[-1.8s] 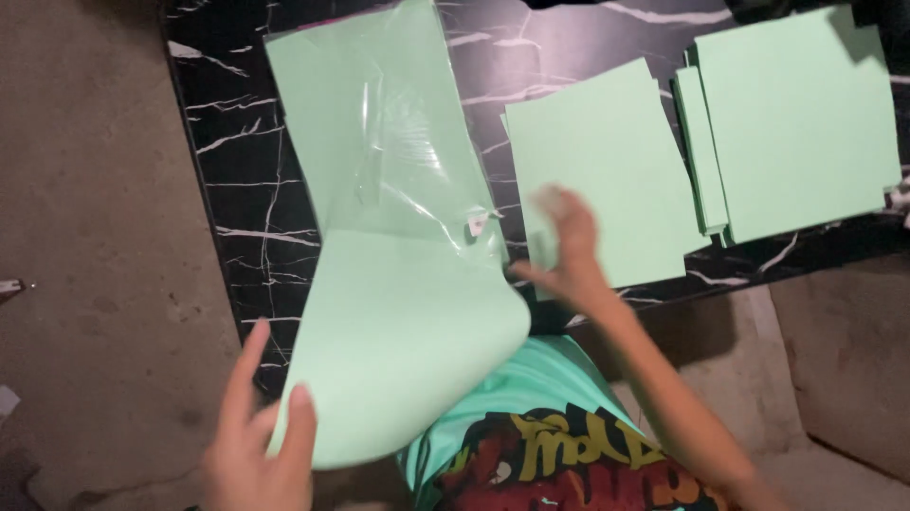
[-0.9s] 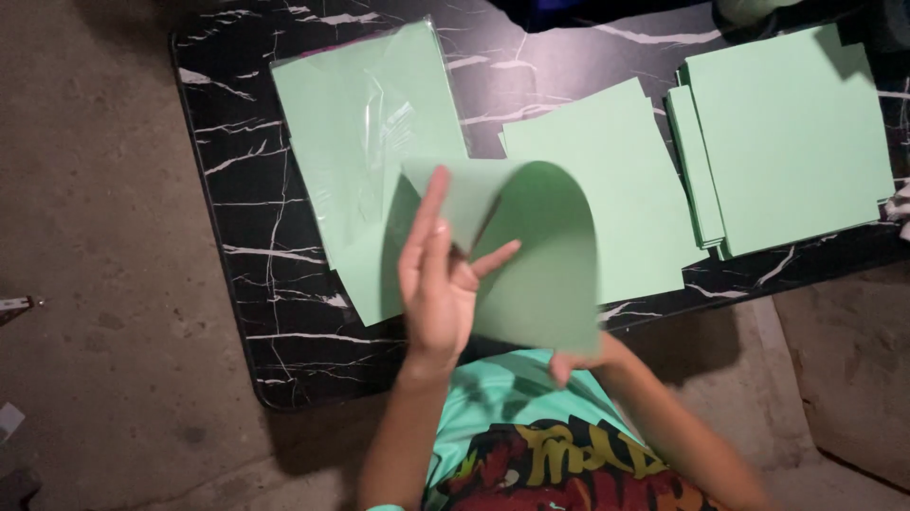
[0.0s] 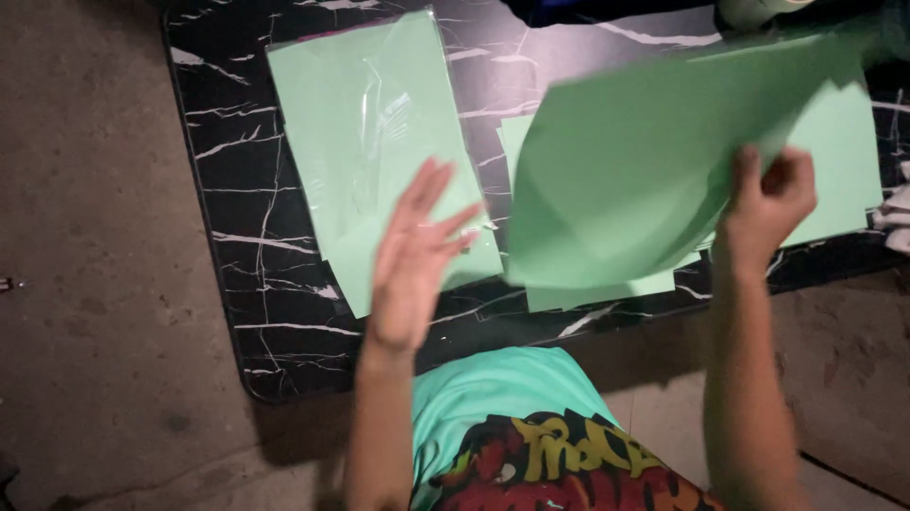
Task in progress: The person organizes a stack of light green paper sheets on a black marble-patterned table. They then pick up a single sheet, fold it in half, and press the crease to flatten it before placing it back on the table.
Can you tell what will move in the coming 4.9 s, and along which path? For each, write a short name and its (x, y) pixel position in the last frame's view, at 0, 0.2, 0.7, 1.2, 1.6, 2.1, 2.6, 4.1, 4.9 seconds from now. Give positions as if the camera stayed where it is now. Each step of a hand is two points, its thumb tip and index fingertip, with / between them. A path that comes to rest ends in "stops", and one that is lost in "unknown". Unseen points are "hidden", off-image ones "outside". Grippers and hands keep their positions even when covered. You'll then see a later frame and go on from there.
stack of light green paper: (590, 291) (590, 291) (576, 195) (572, 207) (558, 218) (556, 243) (644, 234) (578, 211) (580, 198)
light green paper sheet: (654, 170) (606, 179) (558, 187) (553, 192) (558, 193) (571, 210) (639, 221) hidden hidden
left hand: (435, 231)/(429, 157) (420, 238)/(421, 208) (546, 241)/(492, 213) (515, 225)/(467, 209) (527, 229)/(485, 210) (545, 255)/(496, 212) (536, 199)/(494, 158) (393, 303)/(366, 271) (366, 242)/(337, 214)
right hand: (747, 148)/(755, 163) (673, 140)/(692, 146) (594, 183)/(636, 153) (591, 195)/(634, 164) (587, 208)/(605, 184) (598, 226)/(602, 221) (669, 263)/(676, 230) (586, 229)/(592, 222) (592, 225)/(596, 223)

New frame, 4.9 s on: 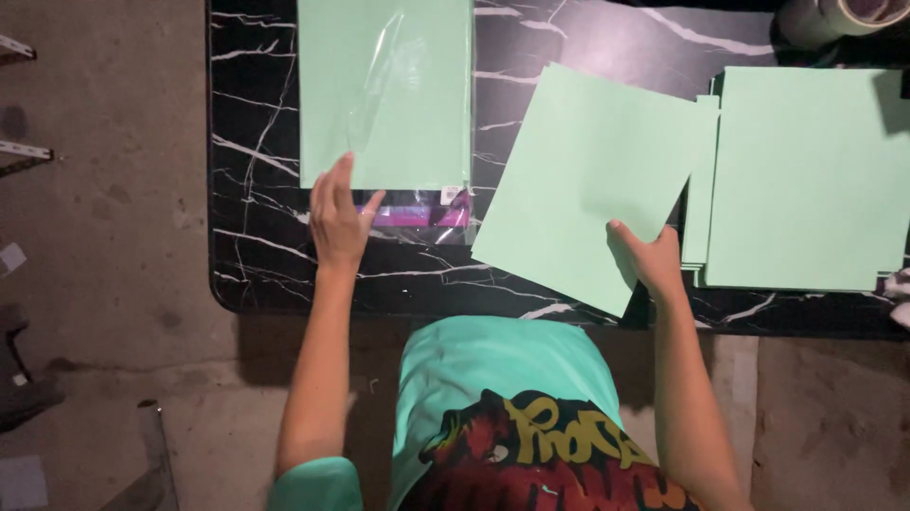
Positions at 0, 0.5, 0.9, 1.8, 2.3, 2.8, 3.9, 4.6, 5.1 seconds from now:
stack of light green paper: (590, 189) (588, 189) (580, 199) (574, 215) (573, 211) (576, 210) (607, 122) (558, 221) (566, 223)
light green paper sheet: (385, 82) (388, 99) (429, 285) (577, 212) (573, 211) (576, 210) hidden hidden hidden
light green paper sheet: hidden hidden hidden hidden (380, 90) (379, 120) (557, 248) (559, 218) (566, 222)
light green paper sheet: hidden hidden hidden hidden hidden hidden hidden (380, 132) (387, 161)
left hand: (381, 194)/(357, 159) (358, 207)/(358, 200) (438, 369)/(460, 357) (565, 136)/(576, 96) (381, 217)/(369, 190) (353, 220)/(348, 217) (548, 145)/(554, 127) (364, 245)/(342, 194) (365, 272)/(362, 265)

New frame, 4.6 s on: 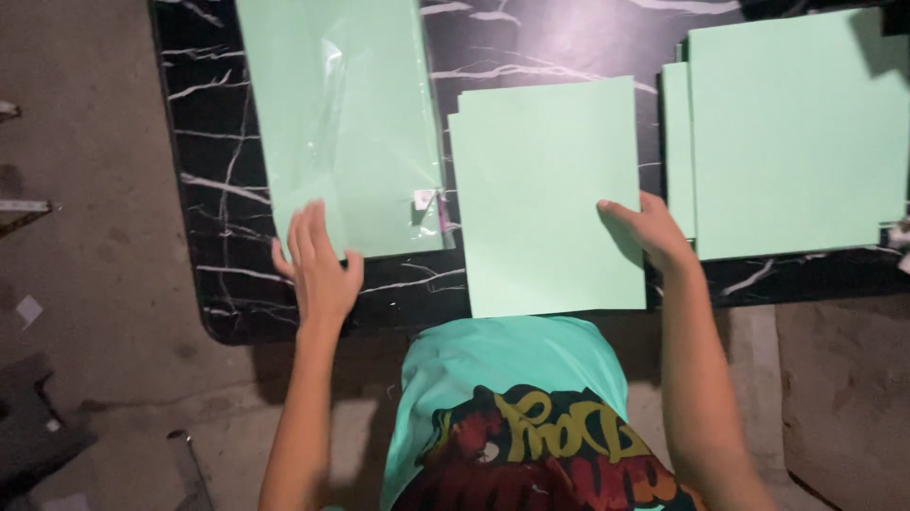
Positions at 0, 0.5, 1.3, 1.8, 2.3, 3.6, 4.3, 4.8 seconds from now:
stack of light green paper: (547, 199) (555, 200) (557, 203) (550, 197) (551, 205) (571, 239) (549, 202) (545, 201)
light green paper sheet: (346, 131) (356, 161) (561, 205) (550, 194) (551, 202) hidden hidden hidden
light green paper sheet: hidden hidden hidden hidden (344, 101) (516, 228) (551, 205) (545, 201)
left hand: (347, 248)/(315, 200) (349, 276)/(345, 269) (536, 93)/(529, 84) (467, 141)/(469, 109) (360, 215)/(349, 187) (551, 167)/(539, 184) (523, 100)/(521, 102) (375, 151)/(369, 116)
right hand: (600, 206)/(604, 204) (603, 208)/(607, 205) (621, 201)/(611, 195) (597, 207)/(611, 202) (600, 210)/(604, 207) (609, 206)/(608, 202) (605, 201)/(607, 202) (599, 208)/(606, 202)

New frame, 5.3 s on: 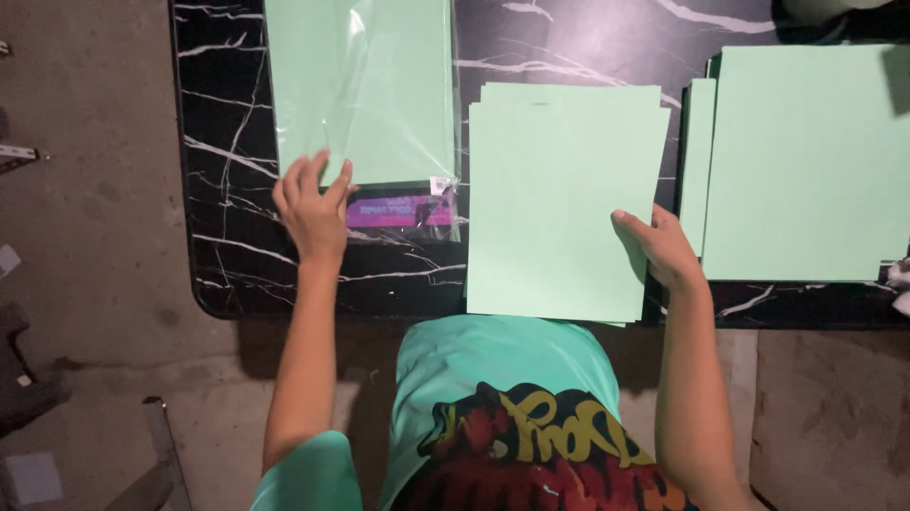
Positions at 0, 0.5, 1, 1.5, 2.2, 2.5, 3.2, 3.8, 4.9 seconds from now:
light green paper sheet: (363, 78) (366, 85) (375, 248) (557, 203) (561, 198) (567, 196) (570, 196) hidden hidden
light green paper sheet: hidden hidden hidden hidden hidden (360, 69) (361, 77) (367, 245) (555, 196)
left hand: (354, 187)/(352, 166) (350, 191)/(351, 177) (362, 348)/(371, 324) (529, 83)/(528, 68) (491, 102)/(496, 69) (309, 149)/(310, 134) (348, 176)/(345, 179) (378, 339)/(384, 326) (456, 90)/(462, 56)

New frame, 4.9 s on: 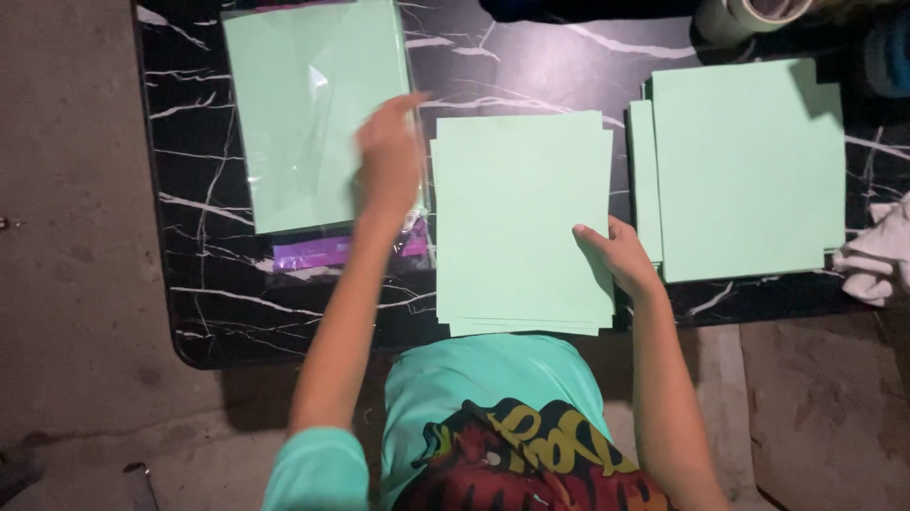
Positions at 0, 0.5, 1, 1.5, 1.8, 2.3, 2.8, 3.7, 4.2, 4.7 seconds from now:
stack of light green paper: (523, 223) (526, 223) (527, 222) (530, 215) (527, 211) (519, 209) (523, 214) (534, 213) (549, 236) (524, 215)
light green paper sheet: hidden (325, 110) (329, 133) (505, 357) (517, 240) (519, 207) (523, 213) hidden hidden hidden
light green paper sheet: hidden hidden hidden hidden hidden hidden (323, 103) (511, 244) (493, 213) (521, 217)
left hand: (420, 131)/(422, 101) (351, 229)/(344, 196) (335, 241)/(339, 231) (423, 385)/(425, 390) (512, 136)/(503, 126) (370, 154)/(349, 124) (318, 220)/(310, 197) (441, 267)/(482, 256) (469, 104)/(481, 105) (425, 119)/(432, 97)
right hand: (574, 228)/(581, 227) (576, 229)/(581, 223) (577, 228)/(583, 224) (581, 230)/(586, 227) (592, 214)/(582, 209) (577, 216)/(577, 216) (582, 219)/(580, 215) (590, 216)/(590, 214) (597, 203)/(588, 205) (574, 220)/(579, 218)

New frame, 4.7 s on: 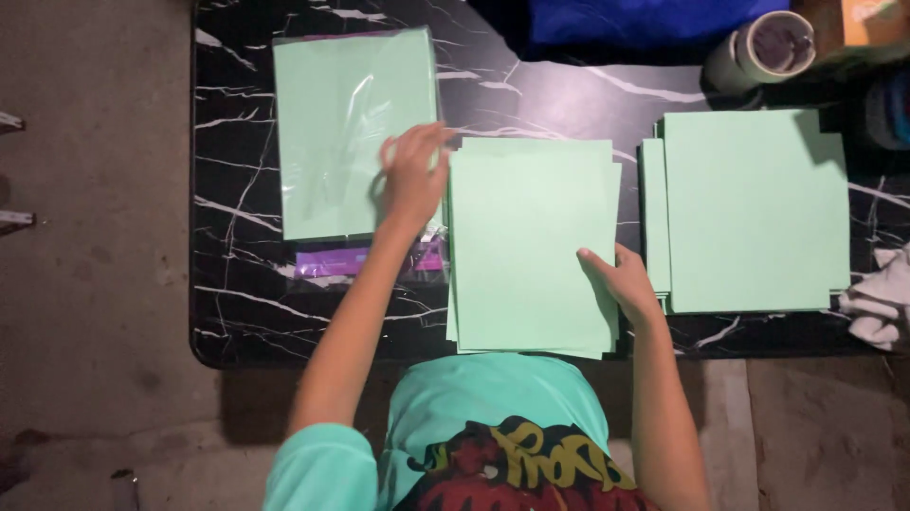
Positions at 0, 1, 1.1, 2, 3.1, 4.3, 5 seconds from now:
light green paper sheet: hidden (356, 162) (355, 165) (506, 375) (528, 244) (533, 248) hidden
light green paper sheet: hidden hidden hidden hidden hidden (362, 188) (529, 253)
left hand: (446, 155)/(453, 136) (328, 264)/(331, 259) (330, 276)/(331, 264) (435, 457)/(447, 439) (408, 186)/(416, 150) (351, 295)/(348, 289) (499, 162)/(499, 155)

